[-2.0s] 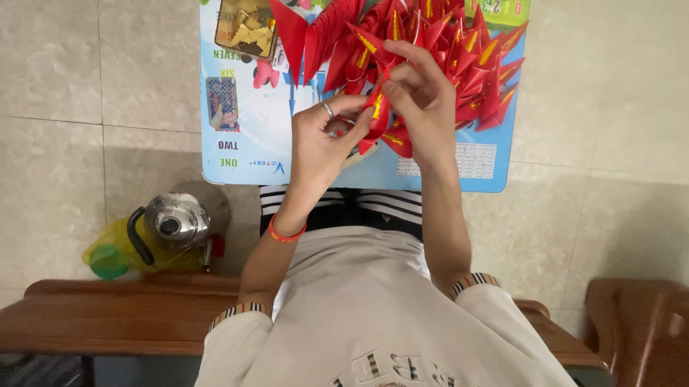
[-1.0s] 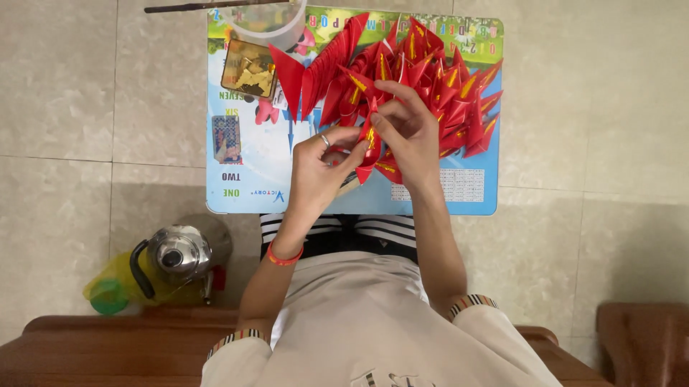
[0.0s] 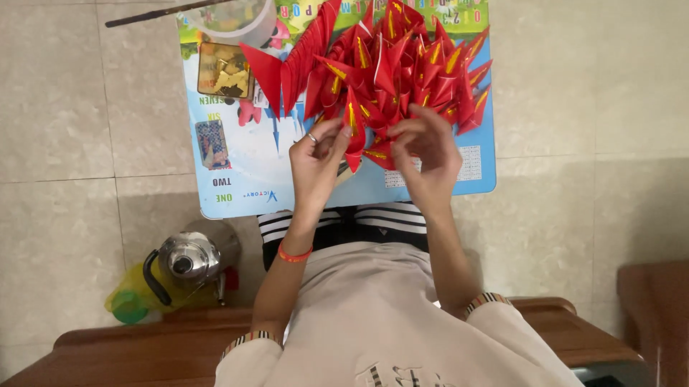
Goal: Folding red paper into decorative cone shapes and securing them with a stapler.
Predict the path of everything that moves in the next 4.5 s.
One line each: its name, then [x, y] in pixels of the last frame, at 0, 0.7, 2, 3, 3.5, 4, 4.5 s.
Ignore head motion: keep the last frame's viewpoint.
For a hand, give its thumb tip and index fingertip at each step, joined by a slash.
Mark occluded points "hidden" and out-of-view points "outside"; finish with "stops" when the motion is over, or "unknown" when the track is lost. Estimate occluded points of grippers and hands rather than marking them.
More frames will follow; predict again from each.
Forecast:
red paper cone: [353, 127] [409, 133] [439, 140] [451, 154] stops
red paper cone: hidden hidden hidden [301, 83] [317, 89] [322, 139] [335, 152]
left hand: [347, 132]/[345, 120] [396, 140]/[398, 125] [295, 138]/[290, 128] [315, 112]/[311, 107] [307, 113]/[300, 105] [297, 149]/[299, 137] [318, 154]/[308, 117]
right hand: [391, 146]/[409, 106] [402, 171]/[431, 132] [437, 159]/[442, 134] [379, 169]/[373, 146] [377, 174]/[371, 148] [360, 172]/[355, 147] [350, 168]/[348, 134]

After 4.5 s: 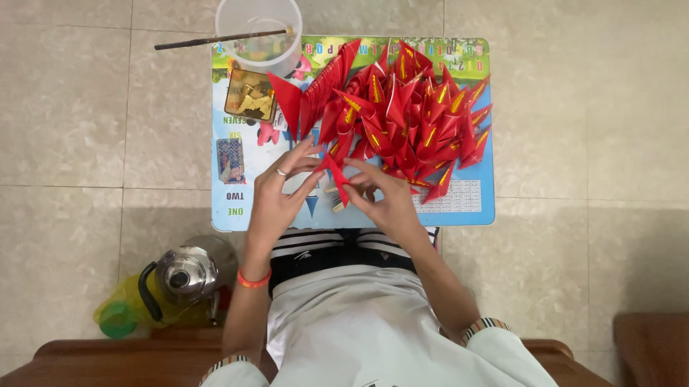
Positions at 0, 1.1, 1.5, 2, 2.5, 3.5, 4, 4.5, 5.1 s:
red paper cone: [335, 175] [277, 142] [278, 147] [273, 134] [308, 164] [306, 178] [259, 194] [256, 203] [252, 197]
left hand: [319, 176]/[312, 141] [271, 164]/[271, 150] [273, 163]/[273, 151] [255, 159]/[268, 156] [292, 171]/[305, 170] [280, 188]/[294, 186] [233, 214]/[244, 212] [232, 223]/[243, 223] [230, 217]/[241, 212]
right hand: [347, 191]/[348, 159] [241, 46]/[254, 53] [228, 53]/[265, 62] [306, 23]/[284, 33] [355, 162]/[318, 153] [364, 186]/[333, 172] [276, 110]/[258, 96] unknown

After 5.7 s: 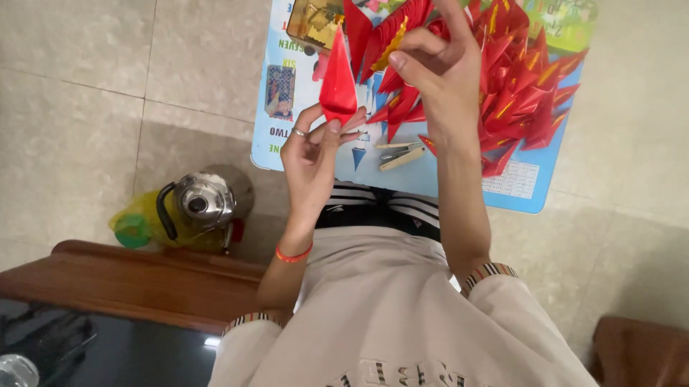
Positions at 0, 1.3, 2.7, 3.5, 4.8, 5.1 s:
red paper cone: [338, 84] [379, 96] [393, 101] [402, 110] [393, 104] [431, 96]
gold foil strip: [390, 46] [380, 90] [394, 95] [400, 106] [392, 95] [433, 86]
left hand: [334, 122]/[338, 104] [370, 120]/[366, 95] [382, 119]/[379, 104] [391, 131]/[389, 114] [385, 118]/[387, 111] [373, 119]/[384, 116]
right hand: [387, 58]/outside [380, 99]/[411, 22] [393, 96]/[414, 33] [404, 91]/[418, 37] [389, 150]/[404, 108] [417, 133]/[430, 90]

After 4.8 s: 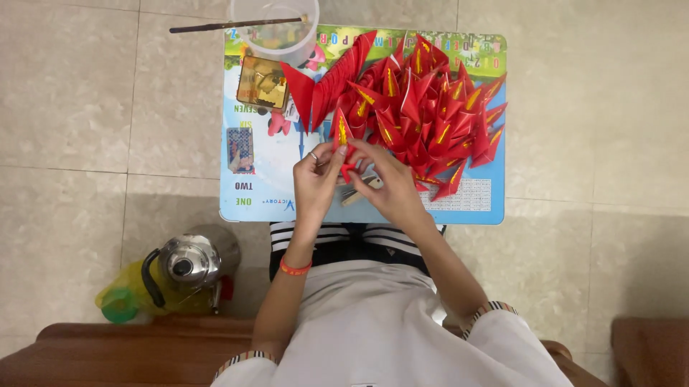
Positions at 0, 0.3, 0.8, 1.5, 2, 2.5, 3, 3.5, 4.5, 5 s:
red paper cone: [342, 138] [373, 125] [364, 143] stops
red paper cone: hidden hidden hidden hidden [319, 107] [312, 108] [289, 158] [257, 126] [271, 135] [292, 140]
gold foil strip: [342, 130] [376, 116] [365, 137] [363, 131] stops
left hand: [341, 151]/[345, 144] [332, 154]/[344, 149] [328, 174]/[333, 160] [294, 140]/[284, 131] [323, 127]/[310, 113] [310, 128]/[301, 126] [283, 168]/[279, 154] [269, 158]/[253, 133] [252, 154]/[255, 139] [256, 143]/[267, 129]
right hand: [348, 178]/[351, 139] [372, 158]/[373, 120] [374, 156]/[370, 129] [365, 158]/[360, 142] [360, 156]/[355, 143] [357, 155]/[347, 140] [308, 169]/[286, 139] [268, 140]/[263, 102] [252, 34]/[278, 49] [352, 48]/[318, 53]

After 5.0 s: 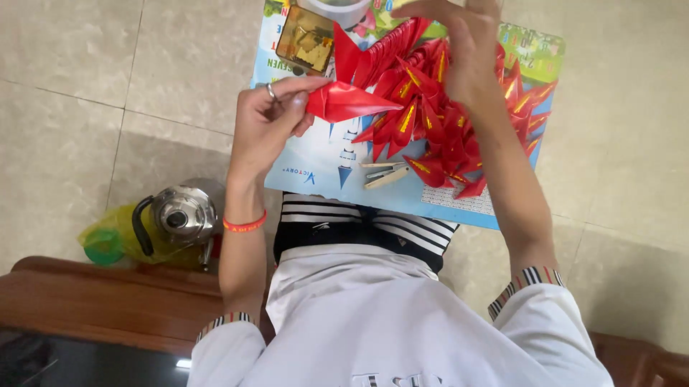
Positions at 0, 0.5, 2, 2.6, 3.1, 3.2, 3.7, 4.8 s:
red paper cone: [347, 102] [378, 125] [296, 126] [293, 125] [297, 95] [301, 85] [326, 74] [397, 134]
gold foil strip: hidden hidden hidden hidden hidden [338, 70] [360, 100] [373, 127]
left hand: [306, 97]/[323, 84] [349, 110]/[373, 104] [270, 136]/[278, 122] [265, 135]/[274, 123] [273, 118]/[279, 100] [283, 114]/[282, 91] [328, 116]/[333, 102] [365, 157]/[372, 146]
right hand: [457, 15]/[402, 12] [435, 164]/[391, 133] [293, 56]/[282, 36] [303, 45]/[308, 36] [344, 43]/[364, 10] [356, 59]/[400, 6] [386, 112]/[428, 63] [389, 140]/[400, 78]

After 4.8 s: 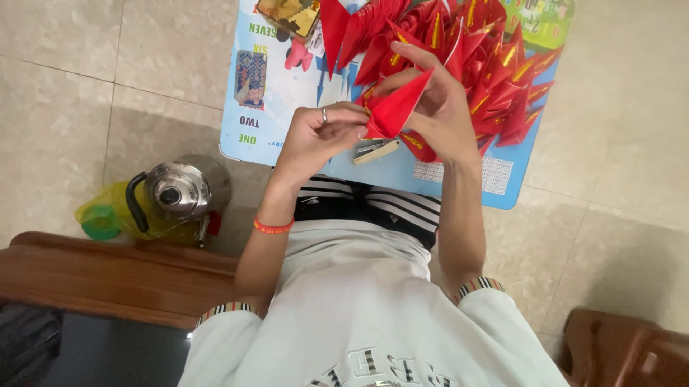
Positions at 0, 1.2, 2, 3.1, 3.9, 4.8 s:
red paper cone: [395, 108] [409, 141] [394, 90] [376, 103] [381, 103] [383, 104]
gold foil strip: [368, 99] [379, 124] [404, 105] [392, 96] [394, 99] [395, 103]
left hand: [361, 132]/[369, 121] [369, 148]/[377, 137] [360, 117]/[366, 104] [365, 129]/[368, 86] [380, 103]/[383, 90] [378, 110]/[379, 95]
right hand: [385, 113]/[397, 45] [383, 139]/[375, 81] [427, 97]/[448, 40] [412, 82]/[448, 17] [408, 100]/[439, 29] [406, 104]/[427, 29]

